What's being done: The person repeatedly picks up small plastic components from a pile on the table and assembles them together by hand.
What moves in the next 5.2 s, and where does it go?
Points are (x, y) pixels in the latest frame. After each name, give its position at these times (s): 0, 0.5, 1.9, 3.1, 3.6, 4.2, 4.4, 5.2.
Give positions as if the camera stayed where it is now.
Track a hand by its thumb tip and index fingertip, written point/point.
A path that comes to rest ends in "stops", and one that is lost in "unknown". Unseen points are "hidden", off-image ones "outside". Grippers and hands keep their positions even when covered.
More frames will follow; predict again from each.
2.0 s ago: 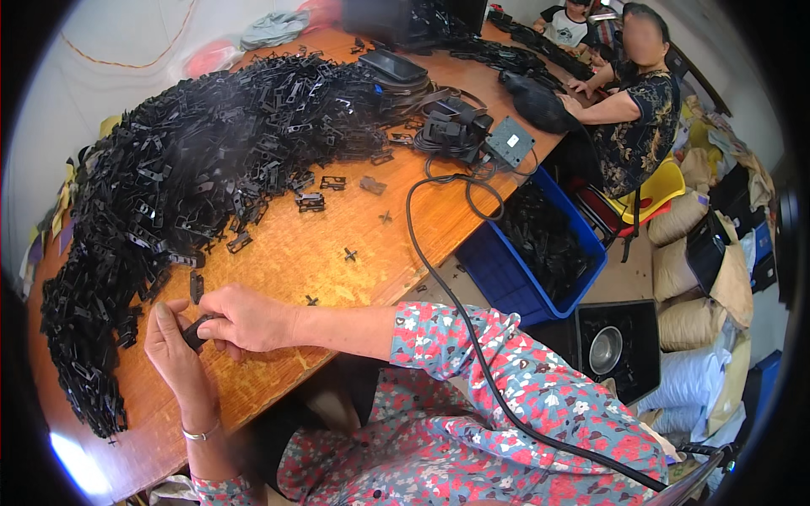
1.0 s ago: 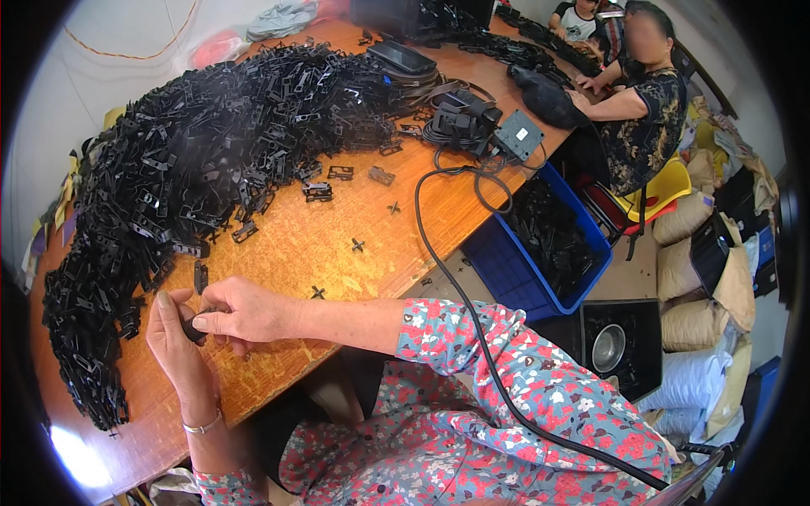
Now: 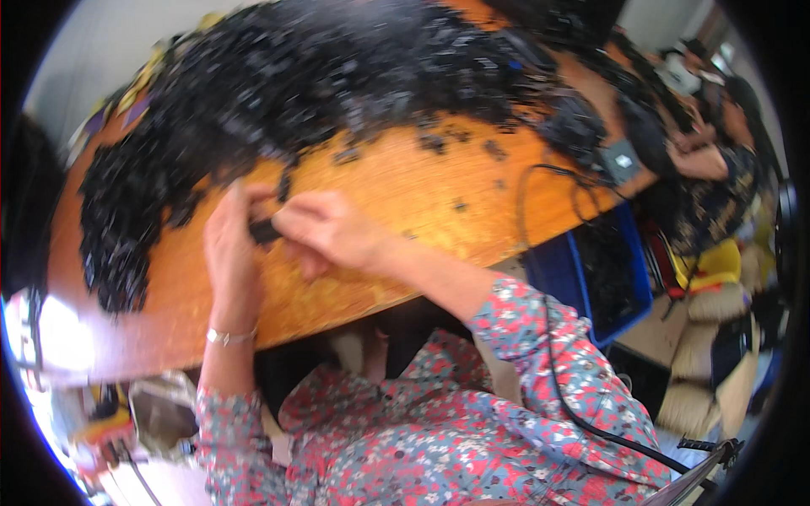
black slotted plastic insert: (347, 156) (347, 156) (347, 156) (326, 165) (328, 168) (296, 196) (294, 199) (301, 197)
black plastic buckle frame: (285, 186) (285, 186) (285, 186) (285, 186) (302, 179) (287, 200) (289, 201) (297, 198)
left hand: (231, 187)/(267, 197) (231, 186)/(274, 198) (224, 179)/(272, 182) (192, 293)/(185, 284) (288, 182)/(287, 174) (290, 196)/(298, 188) (285, 192)/(294, 185) (303, 207)/(302, 184)
right hand: (272, 218)/(282, 243) (284, 212)/(285, 236) (289, 227)/(285, 232) (333, 166)/(331, 159) (333, 168)/(333, 163) (304, 193)/(308, 181) (301, 193)/(308, 182) (307, 191)/(311, 188)

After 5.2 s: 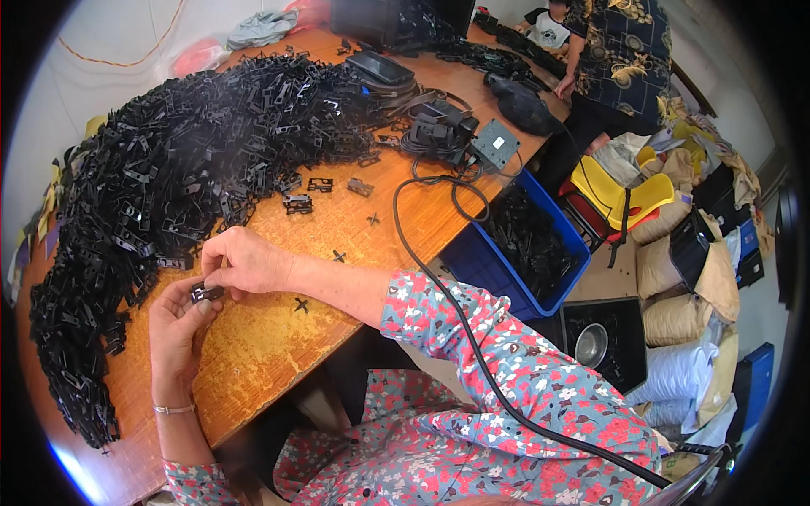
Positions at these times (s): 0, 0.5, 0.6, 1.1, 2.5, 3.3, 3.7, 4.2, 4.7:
black slotted plastic insert: (206, 292) (208, 295) (208, 294) (204, 293) (194, 290) (189, 288) stops
black plastic buckle frame: (204, 295) (205, 298) (205, 297) (203, 297) (194, 296) (189, 294) stops
left hand: (212, 301)/(206, 279) (210, 299)/(208, 278) (207, 296)/(207, 279) (193, 290)/(195, 283) (190, 288)/(198, 297) (185, 285)/(194, 289) (186, 285)/(194, 292) (181, 282)/(186, 290) (176, 283)/(182, 290)
right hand: (210, 285)/(213, 281) (216, 290)/(215, 277) (216, 290)/(216, 278) (210, 288)/(208, 278) (200, 300)/(196, 285) (198, 300)/(194, 278) stops

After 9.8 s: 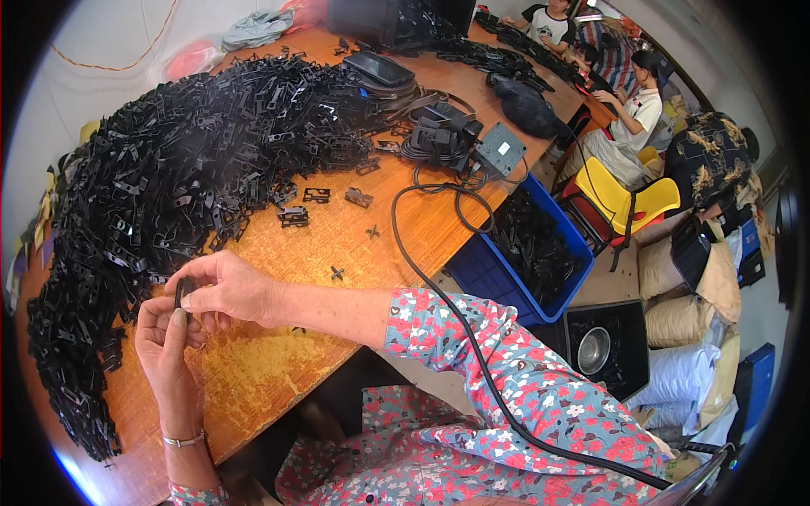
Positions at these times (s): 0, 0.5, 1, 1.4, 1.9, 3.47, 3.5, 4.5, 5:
black slotted plastic insert: (184, 293) (183, 289) (178, 295) (186, 287) (206, 363) (203, 356) (202, 353) (201, 321) (205, 322)
black plastic buckle frame: (182, 296) (182, 292) (177, 298) (185, 290) (205, 366) (203, 358) (202, 355) (201, 324) (206, 324)
black plastic cover piece: hidden hidden hidden hidden (175, 278) (173, 316) (172, 311) (182, 317) (184, 321)
left hand: (178, 308)/(176, 304) (179, 308)/(180, 304) (178, 311)/(184, 312) (181, 308)/(192, 319) (166, 280)/(165, 262) (176, 330)/(171, 306) (177, 328)/(169, 304) (188, 330)/(178, 304) (202, 330)/(180, 301)
right hand: (184, 303)/(173, 294) (186, 299)/(173, 290) (184, 310)/(173, 297) (184, 302)/(181, 296) (211, 373)/(214, 372) (211, 368)/(205, 366) (209, 365)/(202, 361) (210, 339)/(210, 322) (213, 339)/(217, 314)

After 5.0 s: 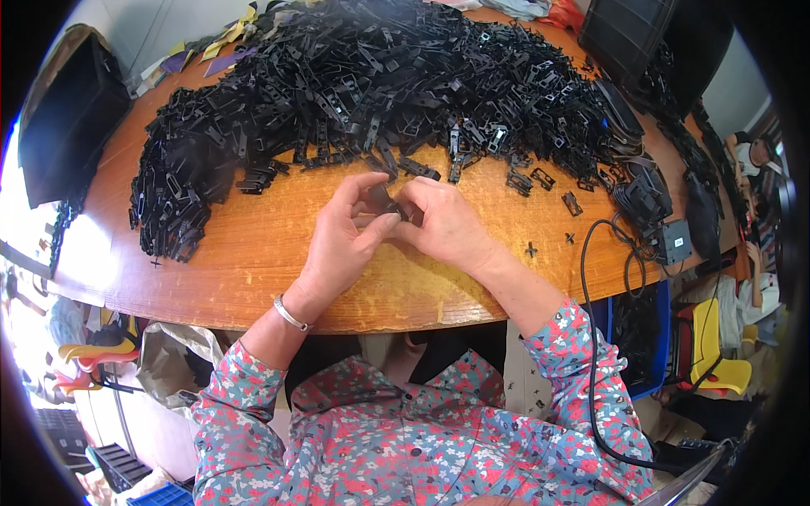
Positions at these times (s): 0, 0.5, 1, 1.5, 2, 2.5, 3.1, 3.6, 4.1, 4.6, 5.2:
black slotted plastic insert: (396, 211) (397, 202) (383, 261) (343, 303) (270, 357) hidden hidden hidden hidden hidden hidden
black plastic buckle frame: (396, 214) (399, 203) (383, 261) (343, 305) (270, 357) hidden hidden hidden hidden hidden hidden
black plastic cover piece: (380, 199) (391, 197) (381, 257) (341, 301) (268, 356) hidden hidden hidden hidden hidden hidden
black slotted plastic insert: (454, 171) (454, 171) (454, 171) (454, 171) (454, 171) (459, 167) (441, 189) (440, 197) (437, 202) (438, 200) (422, 207)
black plastic buckle frame: hidden hidden hidden hidden hidden hidden hidden hidden (255, 180) (285, 197) (364, 215)
left hand: (392, 216)/(387, 180) (386, 210)/(386, 185) (346, 198)/(421, 209) (299, 231)/(341, 221) (225, 300)/(244, 296) (193, 295)/(191, 291) (325, 173)/(326, 156) (358, 162)/(363, 149) (251, 183)/(253, 169) (280, 202)/(272, 192) (355, 221)/(365, 199)
right hand: (390, 230)/(409, 213) (385, 221)/(393, 192) (368, 270)/(361, 262) (351, 309)/(353, 319) (306, 359)/(304, 354) (466, 170)/(463, 161) (445, 196)/(452, 191) (447, 197)/(449, 190) (449, 195)/(447, 188) (449, 195)/(448, 188) (437, 204)/(438, 194)

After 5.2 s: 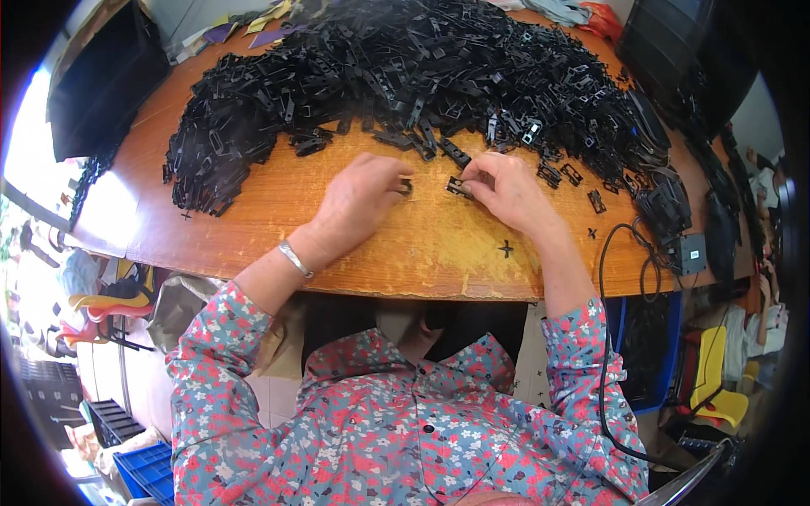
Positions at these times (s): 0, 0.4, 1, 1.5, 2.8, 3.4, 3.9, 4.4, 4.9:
black slotted plastic insert: (458, 187) (453, 188) (426, 189) (422, 194) (440, 191) (449, 177) (445, 163) (449, 169) (459, 174)
black plastic buckle frame: (402, 187) (424, 193) (422, 193) (422, 195) (436, 192) (443, 179) (439, 167) (446, 175) (435, 176)
black plastic cover piece: hidden hidden hidden hidden hidden (397, 150) (430, 141) (432, 153) (427, 166)
left hand: (393, 192)/(405, 172) (412, 198)/(419, 151) (415, 200)/(418, 148) (415, 201)/(420, 149) (401, 150)/(407, 141) (391, 158)/(387, 146) (429, 153)/(429, 134) (440, 169)/(437, 139) (425, 175)/(431, 155)
right hand: (472, 186)/(474, 177) (460, 187)/(464, 180) (435, 185)/(440, 180) (437, 194)/(441, 184) (447, 181)/(434, 190) (455, 167)/(440, 175) (450, 165)/(446, 154) (432, 183)/(449, 167) (425, 184)/(431, 161)

